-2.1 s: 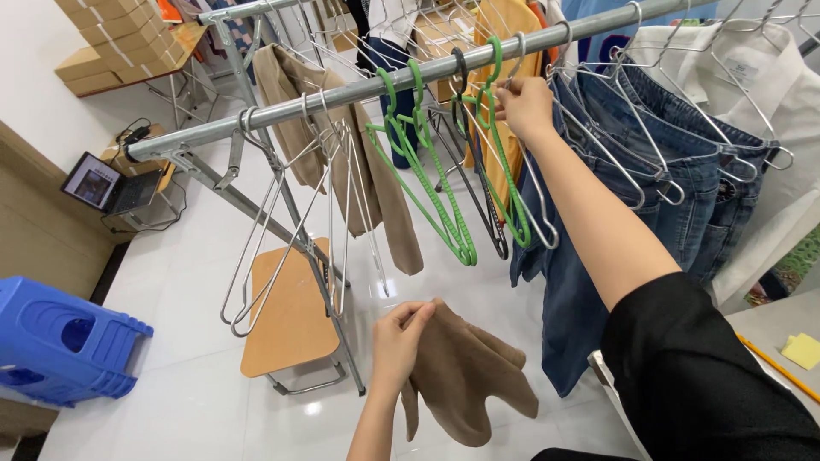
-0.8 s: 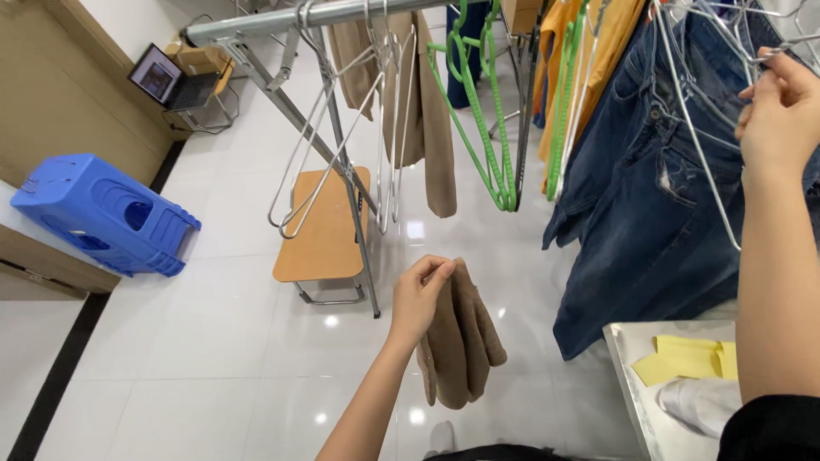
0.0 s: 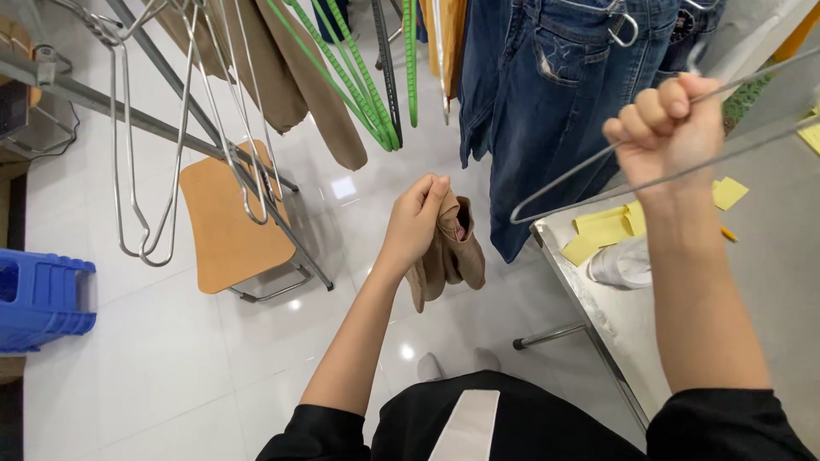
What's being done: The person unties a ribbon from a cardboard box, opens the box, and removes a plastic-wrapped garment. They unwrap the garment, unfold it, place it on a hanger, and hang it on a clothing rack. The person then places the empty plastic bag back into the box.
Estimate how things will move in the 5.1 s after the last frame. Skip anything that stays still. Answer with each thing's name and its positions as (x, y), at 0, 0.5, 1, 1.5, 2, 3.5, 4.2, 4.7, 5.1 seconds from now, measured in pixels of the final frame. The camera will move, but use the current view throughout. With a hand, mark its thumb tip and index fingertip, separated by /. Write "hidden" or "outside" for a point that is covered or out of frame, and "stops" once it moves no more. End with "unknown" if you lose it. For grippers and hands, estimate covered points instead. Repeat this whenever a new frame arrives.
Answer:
light brown top: (448, 250) (456, 267) (449, 247) (429, 268) (464, 279) (493, 111) (468, 97) (453, 120) (453, 120)
silver wire hanger: (679, 134) (496, 186) (512, 204) (466, 220) (434, 232) outside outside hidden hidden
left hand: (443, 178)/(428, 208) (410, 186)/(413, 207) (350, 212)/(364, 227) (341, 233)/(334, 240) (385, 256)/(371, 245) (409, 205)/(415, 185) (447, 258)/(458, 248) (576, 370)/(585, 370) outside
right hand: (680, 77)/(680, 116) (511, 186)/(506, 209) (527, 186)/(519, 197) (472, 202)/(468, 214) (416, 216)/(415, 232) outside (484, 235)/(482, 232) outside outside

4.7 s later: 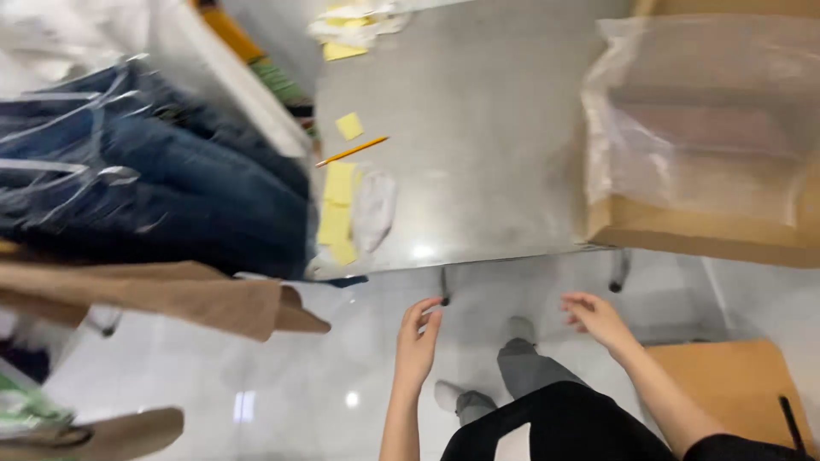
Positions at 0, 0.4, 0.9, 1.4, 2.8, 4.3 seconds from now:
empty clear zip bag: (705, 122) (705, 122) (698, 125) (679, 123) (745, 214) (747, 222)
left hand: (436, 312)/(441, 302) (605, 259)/(599, 249) (644, 194)/(615, 200) (622, 172)/(592, 178) (628, 276)/(621, 288) (635, 213)/(627, 215)
right hand: (573, 304)/(562, 299) (806, 235)/(810, 218) (780, 188)/(814, 180) (767, 181)/(770, 182) outside outside

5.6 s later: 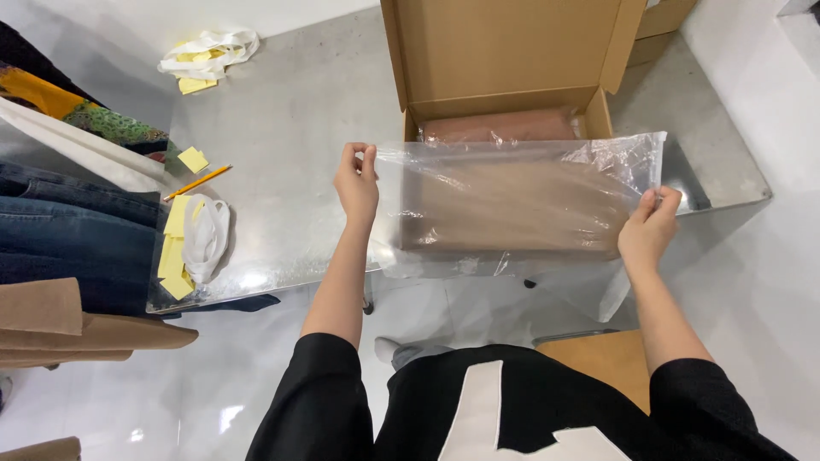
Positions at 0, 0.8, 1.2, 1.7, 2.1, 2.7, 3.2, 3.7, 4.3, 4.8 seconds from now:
empty clear zip bag: (512, 207) (505, 191) (515, 214) (502, 217) (489, 234) (439, 200) (506, 201) (505, 242) (501, 255) (540, 232)
left hand: (370, 147)/(373, 157) (516, 130)/(516, 106) (528, 136)/(532, 140) (479, 142)/(479, 155) (467, 148)/(468, 162) (287, 112)/(300, 134) (379, 204)/(364, 196) (413, 250)/(409, 261) (404, 249)/(415, 259) (391, 209)/(401, 226)
right hand: (653, 193)/(654, 193) (613, 158)/(604, 160) (567, 132)/(554, 130) (489, 126)/(484, 145) (474, 147)/(478, 171) (570, 165)/(571, 181) (594, 103)/(590, 117) (650, 219)/(650, 217) (592, 270)/(587, 264) (703, 195)/(687, 205)

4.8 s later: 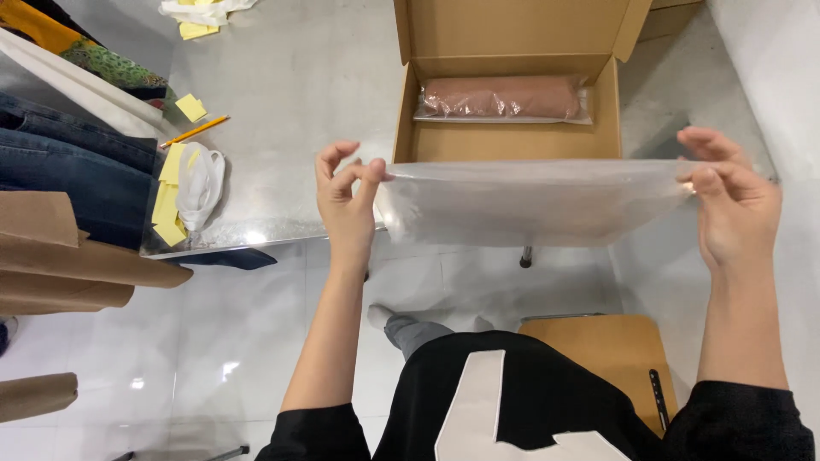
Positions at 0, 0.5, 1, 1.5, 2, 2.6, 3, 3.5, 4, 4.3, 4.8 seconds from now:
empty clear zip bag: (532, 200) (543, 188) (537, 215) (542, 225) (681, 135) (683, 136) (694, 160) stops
rolled pink garment in plastic bag: (502, 99) (502, 99) (502, 99) (502, 99) (502, 99) (502, 99) (502, 99) (502, 99) (434, 82) (439, 73) (434, 62)
open cardboard box: (510, 90) (510, 90) (510, 90) (510, 90) (510, 90) (498, 96) (453, 86) (452, 84) (471, 120) stops
left hand: (378, 160)/(388, 179) (401, 135)/(402, 98) (434, 197)/(442, 188) (463, 190)/(462, 171) (482, 167)/(491, 158) (441, 213)/(432, 209) (423, 209)/(412, 208) (405, 195)/(397, 198) (387, 129)/(372, 89) (382, 114)/(379, 66) (378, 90)/(362, 61)
right hand: (700, 166)/(683, 178) (664, 148)/(690, 96) (648, 195)/(667, 176) (617, 271)/(612, 272) (699, 225)/(696, 227) (676, 190)/(672, 194) (652, 186)/(703, 171) (503, 122)/(524, 95) (498, 123)/(518, 111) (508, 107)/(516, 106) (516, 73)/(523, 65)

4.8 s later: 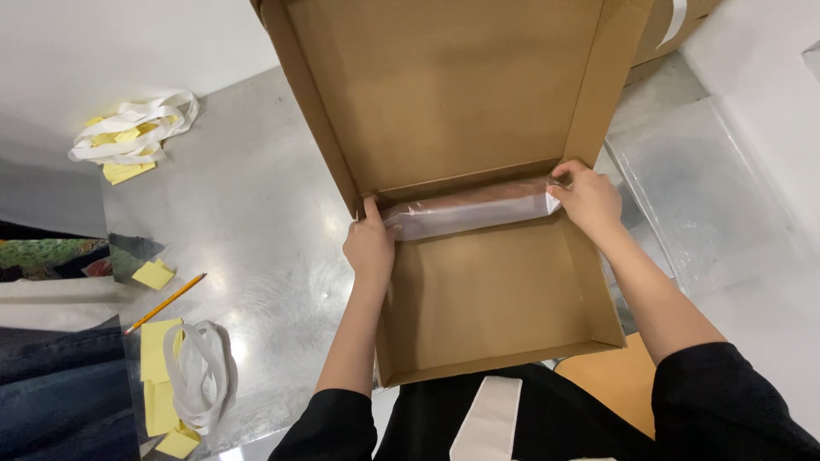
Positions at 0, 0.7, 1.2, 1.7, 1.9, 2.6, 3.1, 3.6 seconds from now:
rolled pink garment in plastic bag: (471, 207) (519, 316) (563, 407) outside outside outside outside outside
left hand: (398, 230)/(373, 202) (405, 337)/(382, 330) (431, 425)/(443, 431) outside outside outside outside outside
right hand: (552, 191)/(556, 178) (609, 277)/(609, 252) (654, 352)/(646, 339) outside outside outside outside outside

